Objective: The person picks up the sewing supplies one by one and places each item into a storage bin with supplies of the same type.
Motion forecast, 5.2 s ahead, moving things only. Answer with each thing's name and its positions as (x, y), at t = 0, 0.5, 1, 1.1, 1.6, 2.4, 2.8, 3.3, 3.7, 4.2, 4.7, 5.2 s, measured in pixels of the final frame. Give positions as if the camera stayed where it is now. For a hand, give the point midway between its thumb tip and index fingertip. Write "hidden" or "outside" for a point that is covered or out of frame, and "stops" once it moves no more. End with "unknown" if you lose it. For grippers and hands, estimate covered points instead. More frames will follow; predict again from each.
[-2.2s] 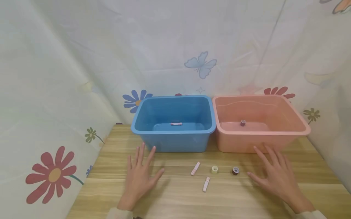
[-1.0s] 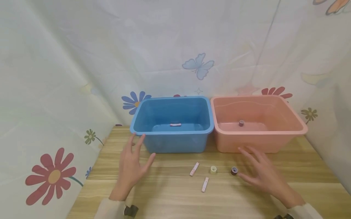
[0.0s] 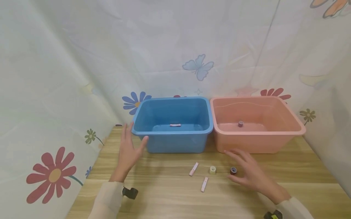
pink and white needle pack: (205, 184) (205, 184) (205, 184) (205, 184) (205, 184) (205, 184) (205, 184) (204, 183) (203, 180) (203, 180) (203, 179) (204, 177)
right hand: (222, 162) (217, 164) (211, 167) (210, 169) (205, 173) (202, 177) (200, 177) (199, 178) (199, 178) (200, 178) (200, 177) (201, 176)

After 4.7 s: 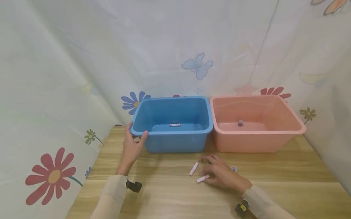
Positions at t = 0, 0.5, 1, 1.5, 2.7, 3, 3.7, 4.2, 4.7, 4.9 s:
pink and white needle pack: (203, 179) (204, 177) (206, 172) (207, 167) (208, 152) (208, 147) (206, 132) (203, 121) (199, 113) (197, 109)
right hand: (200, 177) (201, 175) (203, 170) (205, 165) (205, 151) (206, 146) (203, 131) (201, 121) (197, 113) (195, 110)

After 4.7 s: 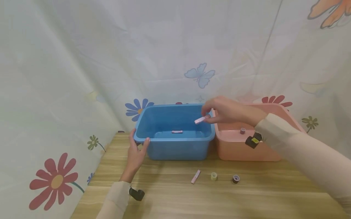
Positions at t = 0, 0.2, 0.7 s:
pink and white needle pack: (201, 119) (199, 115) (194, 110)
right hand: (199, 120) (197, 116) (193, 111)

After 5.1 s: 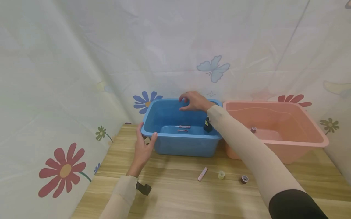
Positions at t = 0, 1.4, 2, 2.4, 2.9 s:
right hand: (176, 106) (175, 102) (178, 100) (181, 100) (185, 102)

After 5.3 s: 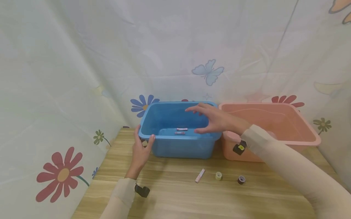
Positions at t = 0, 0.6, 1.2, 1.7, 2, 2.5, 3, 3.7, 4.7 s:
right hand: (186, 121) (188, 126) (189, 130) (191, 132) (191, 135) (193, 137) (195, 142) (199, 150) (198, 164)

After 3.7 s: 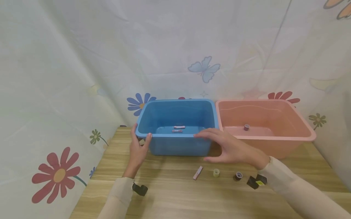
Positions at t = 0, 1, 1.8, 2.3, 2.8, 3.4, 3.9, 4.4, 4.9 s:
right hand: (196, 148) (195, 162) (193, 164) (191, 167) (192, 170) stops

